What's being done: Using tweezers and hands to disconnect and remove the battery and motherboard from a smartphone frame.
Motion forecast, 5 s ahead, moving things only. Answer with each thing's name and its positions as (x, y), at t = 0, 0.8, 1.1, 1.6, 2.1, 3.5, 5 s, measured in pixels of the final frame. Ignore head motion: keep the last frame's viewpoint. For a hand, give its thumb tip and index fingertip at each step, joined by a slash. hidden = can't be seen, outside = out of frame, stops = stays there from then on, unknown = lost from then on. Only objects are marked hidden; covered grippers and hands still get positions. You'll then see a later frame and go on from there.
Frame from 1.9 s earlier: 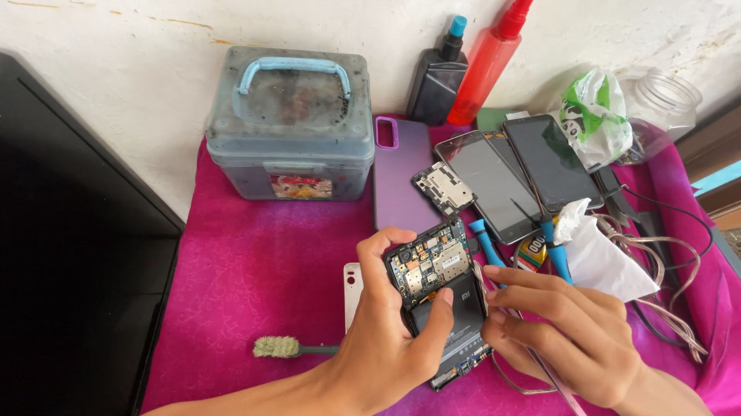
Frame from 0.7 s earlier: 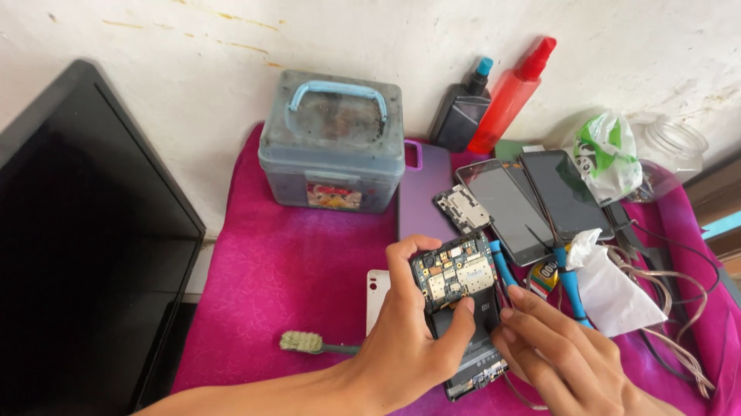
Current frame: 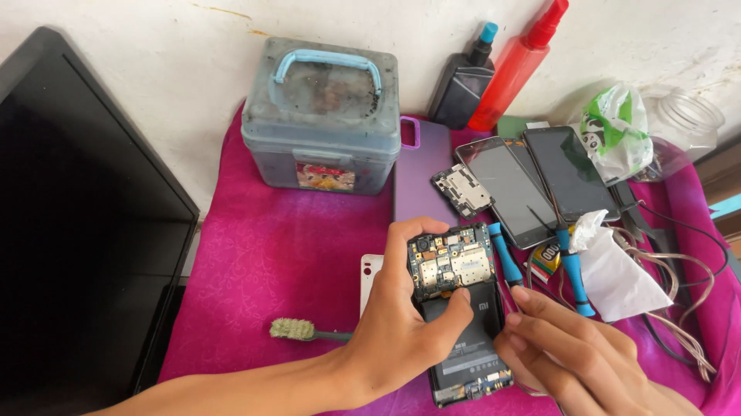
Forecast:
black smartphone frame with Mi battery: (461, 315) (457, 297) (459, 299) (460, 299) (461, 303) (459, 309) (467, 322)
phone motherboard with silver shields: (452, 262) (446, 254) (449, 257) (452, 256) (451, 259) (456, 266) (470, 277)
pink tweezers: (530, 352) (560, 336) (608, 340) (575, 306) (583, 283) (567, 301) (534, 313)
left hand: (462, 295)/(445, 233) (462, 288)/(438, 230) (463, 291)/(442, 233) (465, 292)/(442, 233) (462, 293)/(445, 234) (471, 292)/(450, 238) (478, 313)/(460, 248)
right hand: (503, 326)/(518, 336) (517, 321)/(532, 319) (602, 280)/(579, 277) (499, 283)/(496, 288) (523, 276)/(523, 242) (495, 302)/(494, 293) (490, 317)/(519, 320)

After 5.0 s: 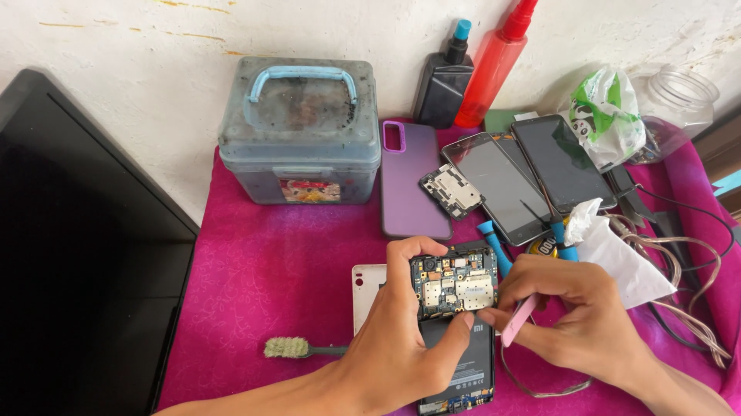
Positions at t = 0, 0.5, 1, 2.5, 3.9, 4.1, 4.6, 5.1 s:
black smartphone frame with Mi battery: (455, 329) (459, 325) (464, 326) (472, 336) (473, 356) (473, 355) (470, 349) (464, 342)
phone motherboard with silver shields: (455, 283) (456, 276) (461, 277) (472, 291) (483, 313) (483, 311) (476, 303) (468, 293)
pink tweezers: (524, 314) (526, 332) (519, 346) (537, 375) (578, 332) (568, 334) (662, 313) (595, 282)
left hand: (465, 319)/(444, 254) (445, 287)/(446, 253) (454, 313)/(452, 252) (460, 299)/(473, 259) (456, 318)/(491, 271) (465, 314)/(493, 277) (444, 314)/(492, 267) (441, 306)/(483, 260)
right hand: (481, 321)/(510, 322) (485, 309)/(509, 307) (498, 307)/(499, 289) (504, 324)/(519, 311) (515, 303)/(513, 281) (513, 302)/(512, 282) (680, 316)/(568, 250) (531, 264)/(529, 239)

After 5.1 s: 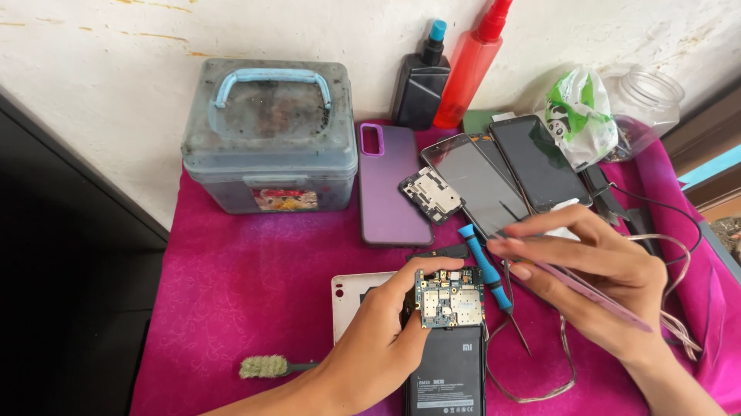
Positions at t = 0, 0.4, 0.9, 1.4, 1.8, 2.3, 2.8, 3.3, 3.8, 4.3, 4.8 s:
black smartphone frame with Mi battery: (447, 348) (446, 343) (445, 341) (446, 342) (444, 339) (443, 339) (443, 338) (446, 337) (448, 340) (444, 334) (443, 332)
phone motherboard with silver shields: (449, 298) (447, 294) (446, 294) (447, 295) (445, 293) (444, 292) (444, 292) (444, 291) (447, 295) (442, 288) (442, 284)
pink tweezers: (573, 283) (587, 302) (574, 325) (589, 320) (586, 296) (582, 307) (568, 324) (554, 336) (549, 344) (568, 360) (512, 378)
left hand: (423, 312)/(464, 264) (428, 304)/(462, 263) (433, 300)/(460, 262) (432, 302)/(462, 261) (431, 300)/(457, 260) (432, 304)/(455, 260) (429, 302)/(458, 257) (414, 314)/(455, 261) (427, 306)/(457, 264) (426, 300)/(454, 257) (419, 301)/(448, 249)
right hand: (511, 267)/(508, 241) (522, 286)/(524, 283) (511, 308)/(525, 314) (514, 292)/(531, 293) (524, 290)/(518, 262) (518, 304)/(503, 275) (499, 296)/(515, 307) (492, 304)/(503, 308) (499, 286)/(513, 303) (506, 341)/(506, 293) (457, 318)/(465, 305)

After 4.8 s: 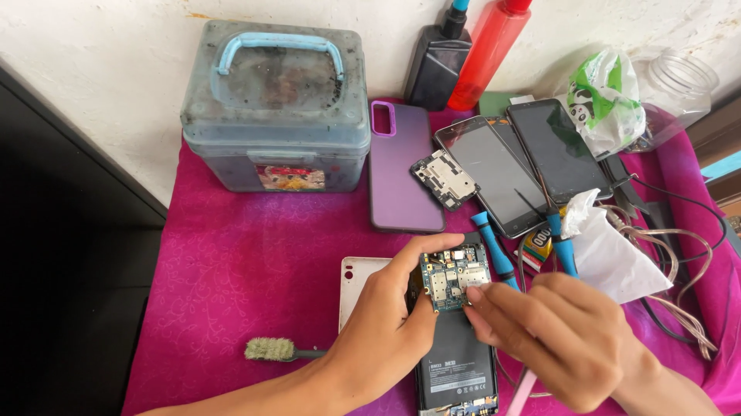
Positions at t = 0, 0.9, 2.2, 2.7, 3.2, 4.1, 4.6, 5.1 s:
black smartphone frame with Mi battery: (455, 327) (460, 344) (449, 358) (449, 349) (451, 347) (453, 362) (450, 365) (447, 344)
phone motherboard with silver shields: (456, 277) (467, 298) (467, 304) (457, 289) (448, 283) (471, 319) (472, 326) (458, 293)
pink tweezers: (528, 379) (551, 328) (539, 219) (520, 274) (515, 275) (558, 274) (559, 270) (557, 356)
left hand: (431, 294)/(464, 241) (439, 304)/(475, 264) (432, 310)/(460, 252) (415, 307)/(468, 260) (425, 293)/(459, 251) (435, 323)/(459, 259) (439, 319)/(449, 299) (416, 295)/(453, 261)
right hand: (470, 313)/(480, 300) (480, 343)/(478, 250) (477, 229)/(470, 239) (486, 285)/(479, 285) (485, 278)/(480, 290) (495, 301)/(483, 275) (501, 301)/(482, 275) (479, 319)/(506, 280)

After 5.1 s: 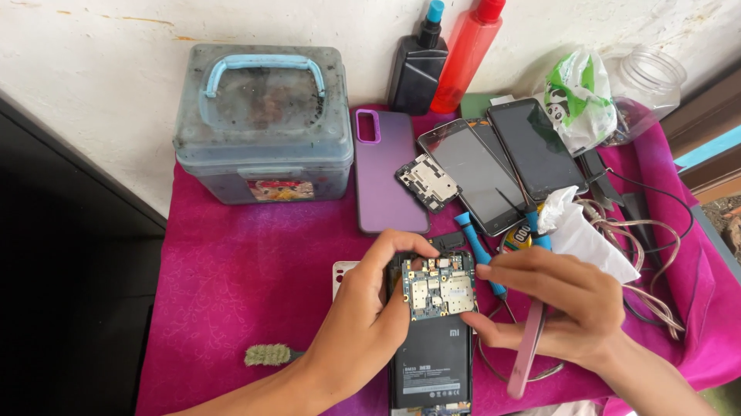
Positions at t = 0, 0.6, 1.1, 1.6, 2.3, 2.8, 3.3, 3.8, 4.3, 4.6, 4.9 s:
black smartphone frame with Mi battery: (431, 335) (438, 334) (435, 319) (435, 318) (430, 317) (431, 315) (435, 332) (438, 332) (445, 331) (441, 331) (439, 325)
phone motherboard with silver shields: (440, 288) (441, 290) (434, 283) (428, 276) (416, 273) (413, 273) (430, 288) (428, 280) (441, 273) (451, 266) (447, 256)
pink tweezers: (530, 341) (531, 356) (530, 304) (505, 280) (474, 267) (489, 263) (515, 258) (491, 273) (498, 302) (512, 319) (514, 306)
left hand: (401, 292)/(434, 259) (411, 291)/(429, 263) (404, 285)/(411, 265) (455, 297)/(409, 264) (441, 288)/(400, 264) (440, 285)/(396, 266) (452, 302)/(412, 279) (445, 287)/(407, 275) (439, 310)/(431, 259) (435, 307)/(431, 250) (437, 300)/(435, 236)
right hand: (460, 310)/(484, 274) (465, 314)/(485, 290) (475, 300)/(484, 311) (463, 298)/(474, 309) (454, 296)/(447, 299) (471, 302)/(477, 307) (490, 275)/(478, 279) (455, 304)/(449, 248) (452, 310)/(465, 246) (481, 285)/(476, 251) (484, 270)/(473, 244)

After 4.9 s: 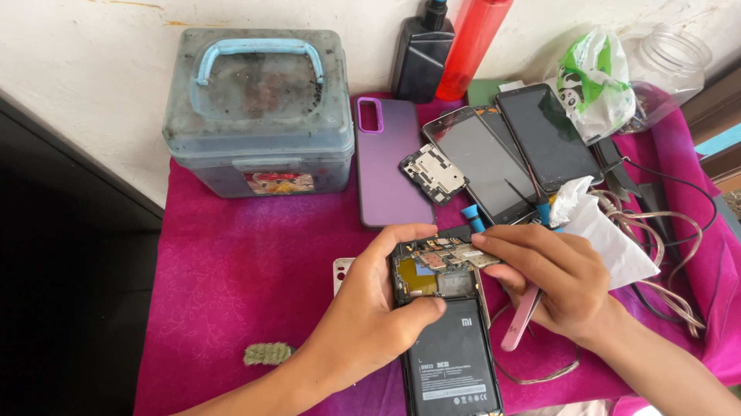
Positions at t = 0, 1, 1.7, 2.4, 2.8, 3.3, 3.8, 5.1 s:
black smartphone frame with Mi battery: (446, 328) (430, 328) (421, 338) (417, 345) stops
phone motherboard with silver shields: (454, 255) (443, 269) (457, 298) (463, 310) (457, 308) (460, 311) (459, 310) (461, 316)
pink tweezers: (526, 310) (500, 334) (493, 354) (499, 363) (496, 369) (501, 371) (498, 372) (505, 377)
left hand: (443, 303)/(441, 234) (412, 287)/(446, 243) (442, 301)/(446, 259) (451, 297)/(453, 269) (437, 305)/(452, 272) (450, 307)/(462, 268) (443, 305)/(460, 271) (444, 312)/(464, 273)
right hand: (493, 271)/(481, 243) (475, 293)/(477, 255) (488, 296)/(482, 284) (494, 302)/(493, 293) (491, 313)/(488, 300) (493, 312)/(489, 299) (494, 318)/(486, 300) (505, 319)/(496, 301)

